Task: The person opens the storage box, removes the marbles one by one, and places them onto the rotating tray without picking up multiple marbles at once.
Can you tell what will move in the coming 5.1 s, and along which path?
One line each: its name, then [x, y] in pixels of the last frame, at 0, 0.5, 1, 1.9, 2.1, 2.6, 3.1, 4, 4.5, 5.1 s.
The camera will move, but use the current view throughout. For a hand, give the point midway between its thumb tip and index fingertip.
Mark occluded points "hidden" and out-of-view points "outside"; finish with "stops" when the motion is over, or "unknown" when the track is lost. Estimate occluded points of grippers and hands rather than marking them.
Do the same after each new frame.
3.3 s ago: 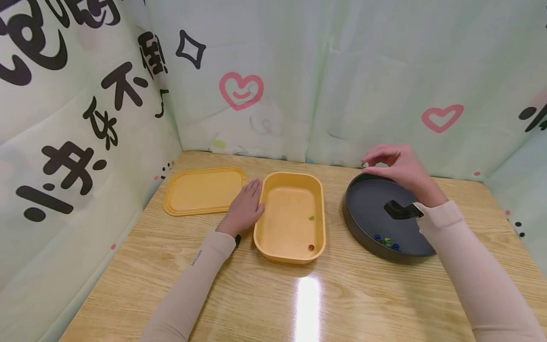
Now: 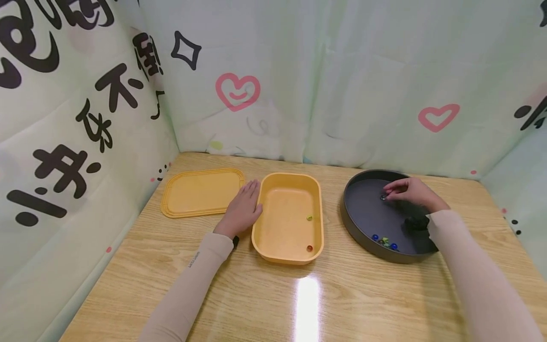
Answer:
right hand: [389, 193] [403, 183] [429, 193] [455, 215] [453, 217] stops

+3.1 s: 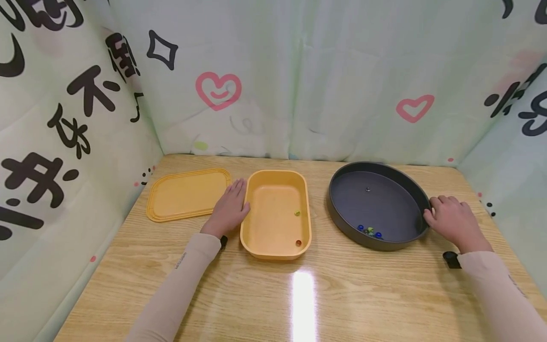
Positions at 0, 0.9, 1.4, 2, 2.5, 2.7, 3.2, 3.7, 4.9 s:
left hand: [256, 191] [256, 190] [279, 185] [299, 188] [307, 202] [307, 205] stops

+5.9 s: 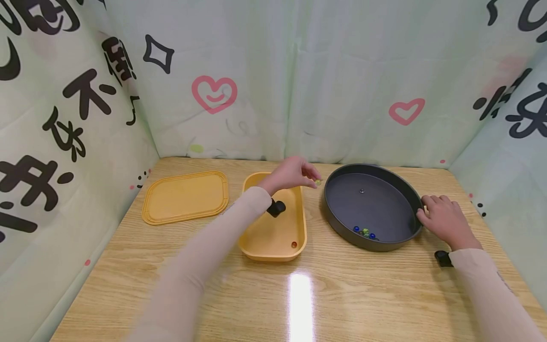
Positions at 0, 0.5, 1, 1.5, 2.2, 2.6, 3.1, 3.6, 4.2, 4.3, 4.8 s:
yellow-green glass marble: [319, 181] [356, 183] [375, 183] [386, 185] [379, 191] [372, 198] [370, 199] [368, 209] stops
left hand: [325, 184] [361, 185] [380, 187] [389, 188] [382, 196] [377, 204] [373, 206] [379, 195] [374, 192] [368, 193] [332, 201]

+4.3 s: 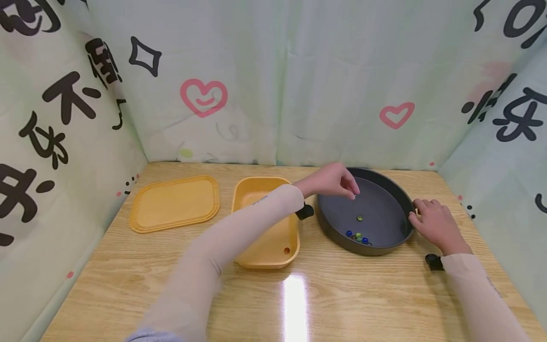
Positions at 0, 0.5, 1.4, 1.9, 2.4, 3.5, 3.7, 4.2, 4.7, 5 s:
red glass marble: [286, 251] [286, 251] [286, 251] [286, 251] [286, 251] [283, 250] [285, 243] [295, 222] [322, 202] [342, 193]
left hand: [360, 197] [324, 206] [296, 232] [292, 244] [292, 250] [291, 249] [292, 243] [302, 223] [328, 204] [347, 196]

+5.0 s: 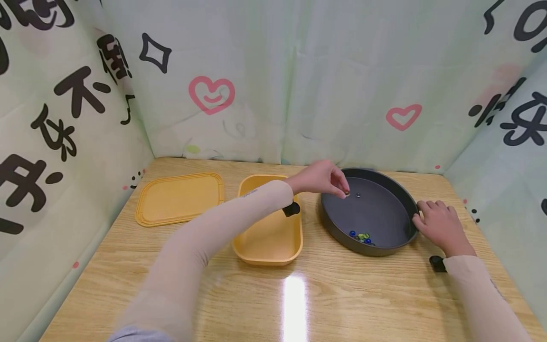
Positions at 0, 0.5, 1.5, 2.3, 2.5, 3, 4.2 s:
red glass marble: [347, 193] [367, 187] [375, 197] [366, 204] [366, 207] [364, 208] [359, 216]
left hand: [351, 196] [371, 188] [382, 195] [373, 204] [371, 206] [370, 207] unknown

